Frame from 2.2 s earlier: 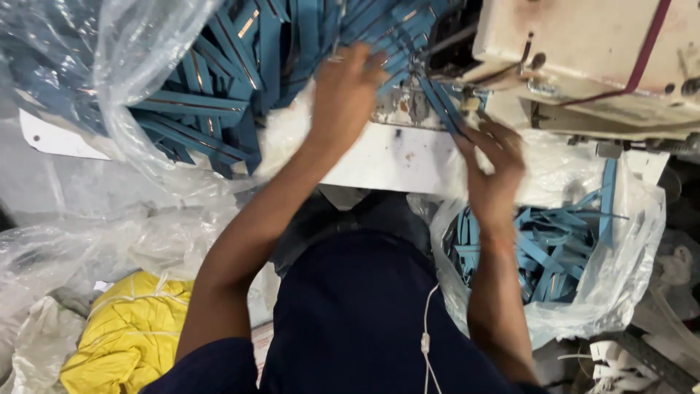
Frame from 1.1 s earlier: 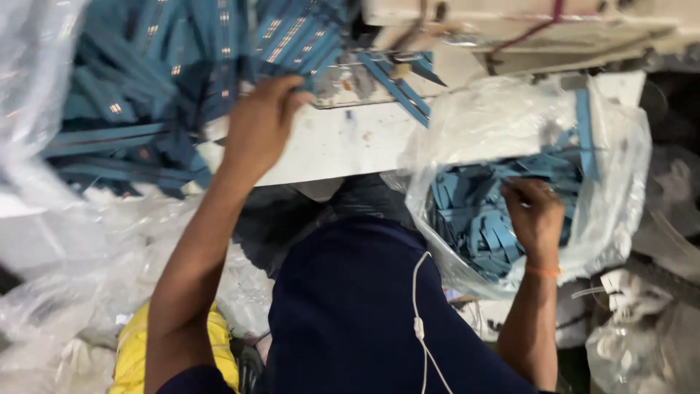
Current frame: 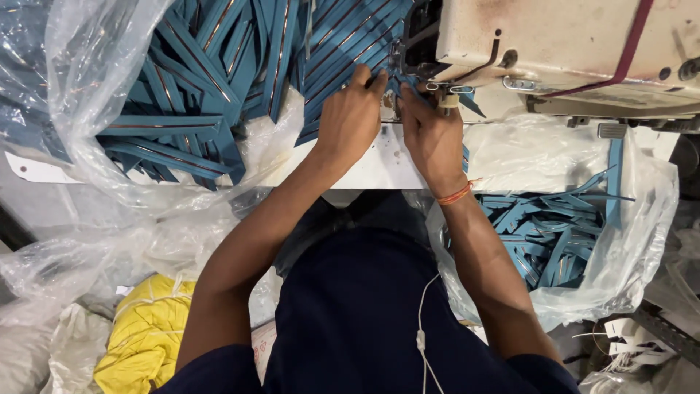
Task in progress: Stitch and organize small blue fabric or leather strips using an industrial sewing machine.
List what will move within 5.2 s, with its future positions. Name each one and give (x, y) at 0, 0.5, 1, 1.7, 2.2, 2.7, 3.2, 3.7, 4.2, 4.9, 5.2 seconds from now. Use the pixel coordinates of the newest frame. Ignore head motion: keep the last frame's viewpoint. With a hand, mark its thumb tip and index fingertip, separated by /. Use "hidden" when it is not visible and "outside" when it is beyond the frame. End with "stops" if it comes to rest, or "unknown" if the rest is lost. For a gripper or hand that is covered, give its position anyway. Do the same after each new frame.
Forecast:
chain of stitched blue strips: (355, 38) (351, 29) (349, 46) (349, 46) (349, 46) (348, 34) (344, 29) (342, 37) (347, 46) stops
blue strip with metallic stripe: hidden hidden hidden (317, 126) (323, 123) (326, 117) (327, 114) (330, 111) (333, 108) hidden hidden
short blue strip: hidden hidden hidden (548, 208) (407, 102) (413, 100) (420, 98) (425, 93) (429, 115) hidden hidden
blue strip with metallic stripe: hidden hidden hidden hidden hidden hidden hidden hidden hidden (306, 93) (332, 126)
short blue strip: hidden hidden hidden hidden hidden hidden hidden hidden (488, 226) (466, 171) (409, 103)
left hand: (371, 100)/(381, 73) (379, 94)/(379, 67) (312, 9)/(296, 5) (353, 112)/(363, 92) (369, 85)/(365, 78) (368, 85)/(370, 74) (367, 83)/(369, 61) (374, 55)/(355, 23) (267, 20)/(252, 1) (311, 97)/(325, 89) (372, 126)/(391, 102)
right hand: (403, 105)/(404, 88) (403, 89)/(405, 78) (487, 139)/(498, 128) (530, 210)/(544, 211) (397, 119)/(405, 93) (397, 106)/(400, 85) (401, 96)/(401, 80) (424, 104)/(428, 88) (485, 236)/(491, 221) (462, 189)/(476, 159) (412, 130)/(416, 108)

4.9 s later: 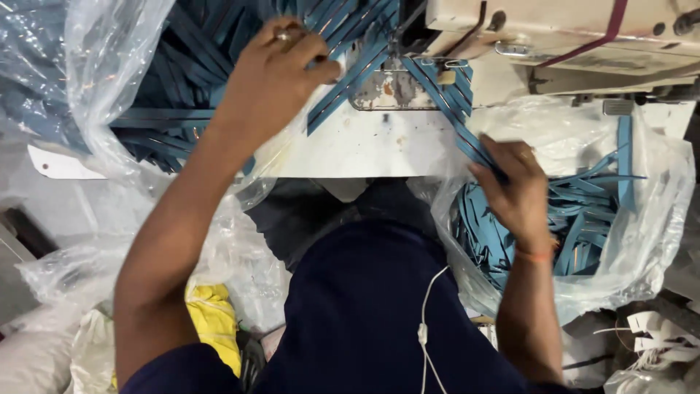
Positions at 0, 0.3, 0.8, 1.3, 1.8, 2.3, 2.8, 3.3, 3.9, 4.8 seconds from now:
chain of stitched blue strips: (355, 27) (355, 27) (355, 27) (355, 10) (356, 5) (352, 13) (361, 39) (361, 39) (361, 39) (353, 22)
blue strip with metallic stripe: (317, 63) (342, 96) (338, 92) (335, 96) (332, 90) (334, 77) (351, 89) hidden hidden hidden
short blue strip: (479, 153) (419, 89) (417, 87) (422, 87) (426, 81) (427, 71) (446, 102) hidden hidden hidden
blue strip with metallic stripe: (164, 118) (164, 118) (164, 118) (164, 118) (164, 118) (164, 118) (177, 96) (336, 111) (343, 93) (338, 94)
short blue strip: hidden hidden hidden hidden hidden hidden (499, 205) (454, 127) (421, 91) (426, 87)
left hand: (323, 74)/(337, 66) (382, 100)/(399, 73) (365, 94)/(384, 63) (366, 90)/(377, 55) (366, 80)/(380, 43) (363, 69)/(372, 39) (214, 116)/(211, 102) (381, 95)/(383, 79) (380, 86)/(381, 56) (377, 76)/(379, 37)
right hand: (473, 163)/(487, 132) (422, 107)/(425, 85) (414, 95)/(416, 73) (408, 88)/(409, 65) (408, 76)/(409, 56) (422, 80)/(429, 71) (497, 213)/(506, 199) (475, 139)/(472, 120) (408, 93)/(412, 69) (403, 74)/(404, 59)

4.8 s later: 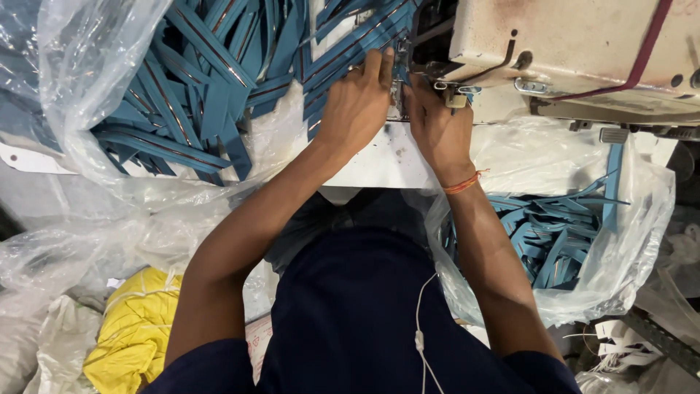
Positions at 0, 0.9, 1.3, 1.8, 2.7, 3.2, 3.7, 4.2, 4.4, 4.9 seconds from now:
chain of stitched blue strips: (361, 33) (368, 49) (368, 49) (368, 49) (368, 24) (374, 37) (382, 49) (382, 49) (382, 49) (382, 23)
blue strip with metallic stripe: (337, 104) (356, 100) hidden hidden hidden hidden hidden hidden hidden hidden
short blue strip: (427, 98) (440, 115) hidden hidden hidden hidden hidden hidden hidden hidden
blue strip with metallic stripe: hidden hidden (348, 107) (340, 105) (341, 99) (354, 101) (375, 104) hidden hidden hidden
short blue strip: hidden (505, 210) (509, 187) (418, 94) (428, 93) (441, 99) (453, 112) hidden hidden hidden
blue strip with metallic stripe: hidden hidden hidden hidden hidden hidden hidden (351, 103) (351, 98) (349, 88)
short blue strip: hidden hidden hidden hidden hidden hidden (511, 215) (436, 102) (424, 97) (430, 95)
left hand: (380, 88)/(385, 47) (215, 75)/(225, 59) (376, 116)/(397, 97) (380, 93)/(387, 63) (379, 84)/(389, 43) (340, 72)/(331, 51) (259, 83)/(276, 69) (398, 89)/(386, 84) (386, 93)/(389, 73) (381, 89)/(391, 62)
right hand: (409, 91)/(412, 76) (507, 213)/(516, 204) (516, 197)/(516, 191) (410, 102)/(415, 81) (414, 81)/(415, 71) (458, 117)/(471, 100) (510, 212)/(516, 209) (460, 130)/(455, 109) (426, 113)/(432, 90) (425, 99)/(429, 78)

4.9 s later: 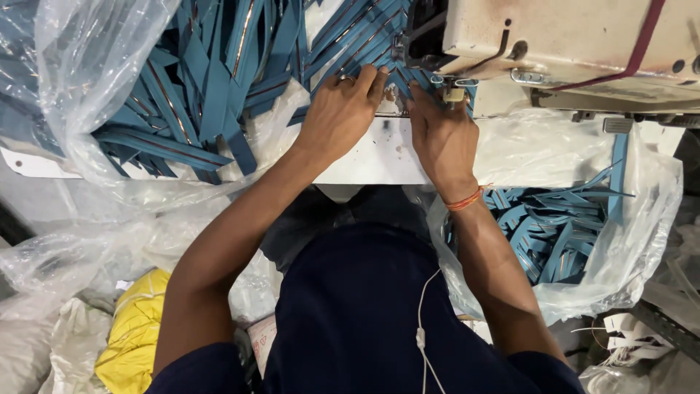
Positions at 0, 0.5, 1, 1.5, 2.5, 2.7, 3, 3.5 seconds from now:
chain of stitched blue strips: (361, 33) (356, 27) (357, 71) (357, 71) (357, 71) (357, 71) (353, 59) (342, 45)
short blue strip: (421, 98) (425, 93) (433, 99) (432, 116) hidden hidden hidden hidden
blue strip with metallic stripe: hidden hidden hidden (254, 91) (325, 105) (325, 105) (325, 103) (323, 88)
short blue strip: hidden hidden hidden (465, 233) (410, 108) (413, 107) (414, 107) (420, 99)
left hand: (369, 95)/(377, 68) (367, 83)/(378, 55) (332, 41)/(319, 29) (248, 104)/(247, 82) (372, 114)/(373, 85) (365, 112)/(375, 84) (362, 109)/(374, 80) (366, 92)/(373, 62)
right hand: (413, 105)/(416, 83) (413, 96)/(413, 75) (446, 124)/(455, 106) (445, 238)/(466, 223) (409, 124)/(407, 101) (409, 120)/(406, 97) (407, 116)/(405, 92) (413, 99)/(406, 86)

